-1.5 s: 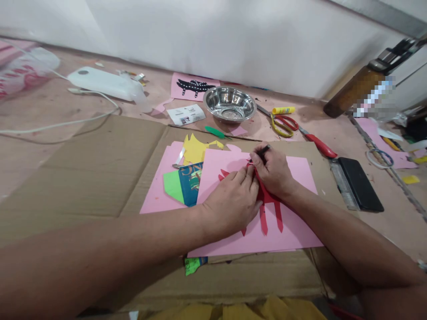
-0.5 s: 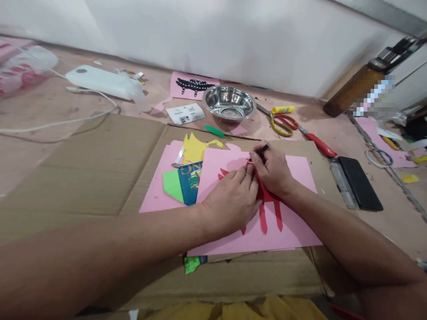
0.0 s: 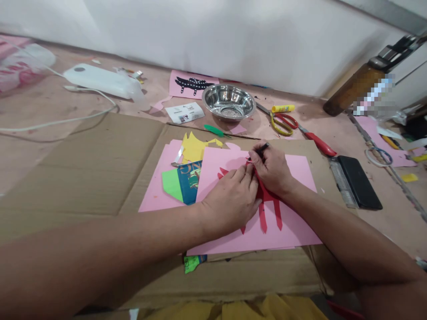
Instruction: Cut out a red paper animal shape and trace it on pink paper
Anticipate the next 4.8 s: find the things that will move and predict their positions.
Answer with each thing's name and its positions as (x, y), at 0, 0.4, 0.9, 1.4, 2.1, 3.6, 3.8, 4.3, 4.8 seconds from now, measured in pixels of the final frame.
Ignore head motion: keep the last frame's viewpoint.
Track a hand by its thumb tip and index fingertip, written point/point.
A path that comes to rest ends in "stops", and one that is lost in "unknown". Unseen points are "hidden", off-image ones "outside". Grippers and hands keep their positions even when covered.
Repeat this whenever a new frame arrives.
left hand: (260, 198)/(256, 177) (260, 197)/(257, 177) (260, 198)/(257, 176) (260, 197)/(256, 176) (260, 197)/(256, 183) (257, 212)/(251, 184) stops

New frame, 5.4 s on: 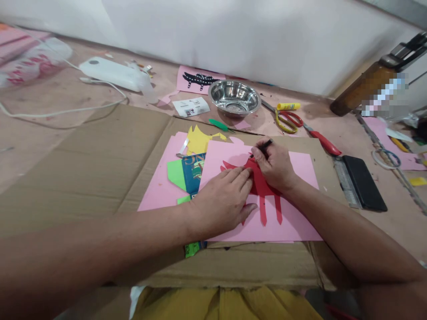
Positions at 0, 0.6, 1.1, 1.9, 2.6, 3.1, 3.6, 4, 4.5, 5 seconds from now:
left hand: (256, 205)/(252, 178) (256, 204)/(252, 178) (255, 205)/(252, 179) (255, 204)/(252, 178) (255, 204)/(252, 179) (254, 203)/(251, 183) stops

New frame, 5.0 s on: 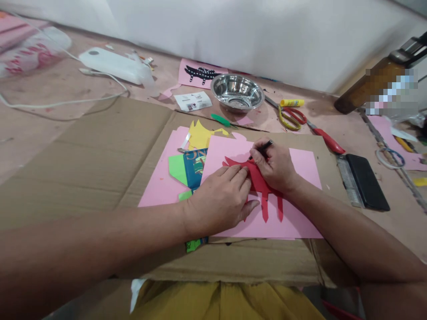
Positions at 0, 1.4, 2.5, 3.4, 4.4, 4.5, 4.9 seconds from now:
black pen: (262, 149) (256, 151) (252, 152) (250, 151) (248, 151) stops
right hand: (252, 151)/(251, 154) (247, 153)/(247, 157) (242, 155)/(243, 158) (241, 154)/(242, 156) (238, 154)/(240, 158) stops

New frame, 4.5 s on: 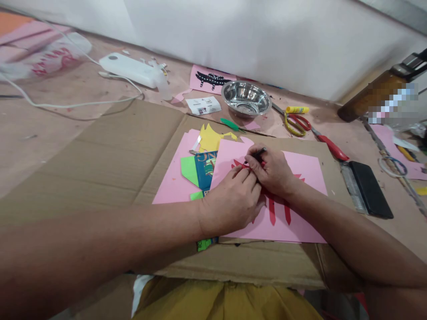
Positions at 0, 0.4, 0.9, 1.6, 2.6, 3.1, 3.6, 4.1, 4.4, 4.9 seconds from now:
black pen: (256, 155) (255, 154) (253, 152) (250, 150) (248, 149) stops
right hand: (247, 157)/(248, 161) (246, 156)/(246, 160) (244, 155)/(245, 159) (242, 153)/(242, 156) (239, 150)/(240, 155) stops

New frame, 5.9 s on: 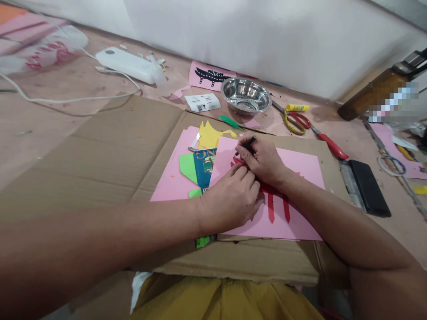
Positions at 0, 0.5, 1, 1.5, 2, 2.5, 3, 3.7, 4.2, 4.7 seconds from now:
black pen: (246, 146) (247, 146) (246, 146) (272, 133) (277, 142) (277, 142) (275, 144) (272, 145) stops
left hand: (261, 198)/(254, 188) (262, 198)/(254, 189) (262, 198)/(254, 188) (263, 198)/(258, 183) (261, 198)/(256, 185) (262, 204)/(255, 184) (260, 202)/(256, 181) stops
right hand: (237, 147)/(239, 150) (238, 147)/(239, 151) (238, 148)/(239, 151) (259, 133)/(262, 137) (267, 142)/(269, 147) (267, 139)/(268, 146) (265, 142)/(268, 148) (262, 145)/(264, 150) stops

